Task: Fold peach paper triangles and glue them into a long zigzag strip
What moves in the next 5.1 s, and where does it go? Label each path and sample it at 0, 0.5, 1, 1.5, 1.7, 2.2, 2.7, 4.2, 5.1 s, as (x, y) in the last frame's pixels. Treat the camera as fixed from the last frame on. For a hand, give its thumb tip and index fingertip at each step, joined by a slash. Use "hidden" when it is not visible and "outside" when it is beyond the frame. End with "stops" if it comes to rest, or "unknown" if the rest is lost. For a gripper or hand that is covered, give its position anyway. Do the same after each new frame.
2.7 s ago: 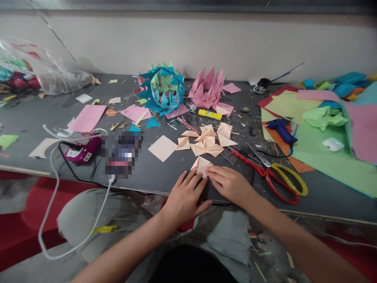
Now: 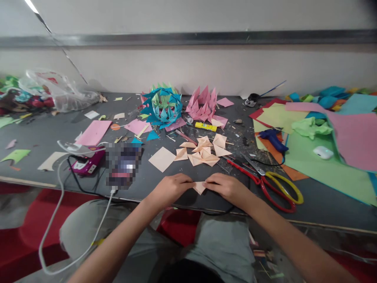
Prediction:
peach folded paper piece: (200, 187) (199, 187) (201, 187) (200, 188) (201, 188) (199, 186) (208, 182) (209, 195) (210, 197)
left hand: (188, 187)/(195, 186) (189, 186)/(194, 186) (191, 188)/(196, 185) (190, 190)/(197, 190) (191, 192)/(196, 191) (184, 196)/(197, 188) (201, 199)/(207, 185) (203, 188)/(208, 189) (204, 195)/(205, 197)
right hand: (210, 186)/(201, 187) (209, 189)/(200, 187) (210, 185)/(201, 185) (208, 189)/(200, 189) (207, 189)/(201, 189) (209, 189)/(200, 187) (217, 192)/(206, 184) (215, 189)/(211, 189) (216, 197)/(214, 198)

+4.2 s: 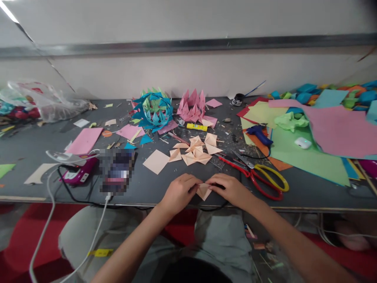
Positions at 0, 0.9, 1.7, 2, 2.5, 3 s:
peach folded paper piece: (204, 191) (204, 193) (206, 192) (206, 192) (204, 195) (217, 148)
left hand: (197, 185)/(202, 185) (199, 191)/(200, 194) (199, 190)/(201, 190) (198, 191)/(202, 189) (205, 208)/(205, 191) (162, 169)/(155, 160)
right hand: (209, 185)/(205, 185) (210, 192)/(208, 194) (206, 189)/(211, 190) (206, 191)/(208, 189) (211, 204)/(203, 195) (220, 156)/(213, 152)

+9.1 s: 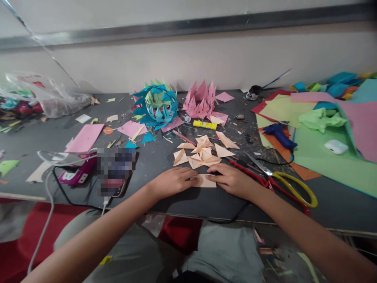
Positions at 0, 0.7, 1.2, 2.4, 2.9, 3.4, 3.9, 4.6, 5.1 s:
small white plastic cap: (187, 119) (187, 119) (187, 119) (207, 148) (210, 152) (212, 153) (211, 154) (209, 152) (213, 159)
left hand: (192, 184)/(198, 181) (191, 190)/(202, 181) (180, 187)/(191, 178) (209, 148)/(208, 137) (212, 153)/(209, 141) (212, 155)/(209, 142) (211, 155)/(208, 142) (214, 153)/(208, 142) (210, 154)/(216, 144)
right hand: (214, 178)/(205, 179) (212, 182)/(202, 175) (224, 179)/(209, 175) (211, 150)/(208, 142) (211, 155)/(206, 154) (211, 156)/(208, 151) (212, 158)/(210, 148) (219, 155)/(214, 150) (210, 161)/(208, 157)

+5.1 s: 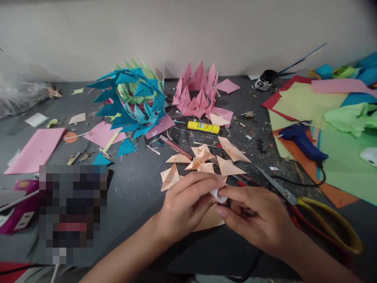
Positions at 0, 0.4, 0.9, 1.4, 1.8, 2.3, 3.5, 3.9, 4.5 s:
peach paper square: (210, 219) (210, 219) (210, 219) (198, 218) (197, 219) (196, 225) (197, 235) (198, 237) (198, 240)
small white plastic cap: (219, 195) (223, 200) (153, 140) (149, 141) stops
left hand: (217, 195)/(228, 185) (224, 202)/(237, 191) (164, 147)/(159, 133) (193, 222)/(198, 216) (189, 216)/(185, 221) (184, 207)/(178, 218) (189, 234)/(194, 226) (189, 240)/(197, 229) (188, 246)/(196, 232)
right hand: (218, 208)/(213, 197) (221, 211)/(219, 206) (215, 211)/(215, 214) (206, 224)/(198, 220) (209, 215)/(209, 219) (208, 213)/(206, 205) (204, 229)/(197, 223) (207, 232)/(197, 227) (206, 237)/(197, 233)

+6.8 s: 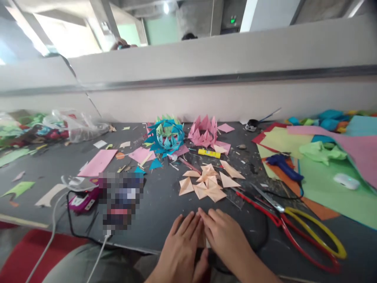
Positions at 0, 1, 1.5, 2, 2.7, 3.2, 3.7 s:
peach paper square: (202, 234) (208, 216) (206, 213) (206, 211) (209, 211) (211, 214) (212, 211)
left hand: (206, 246)/(206, 218) (201, 223)/(205, 226) (203, 225)/(207, 227) (204, 230)/(207, 228) (206, 236)/(208, 229) (207, 222)/(209, 217) (208, 221)/(209, 220)
right hand: (209, 220)/(200, 210) (217, 228)/(211, 231) (211, 215)/(214, 223) (213, 215)/(217, 221) (223, 211)/(224, 209) (215, 206)/(216, 204) (214, 203)/(215, 202)

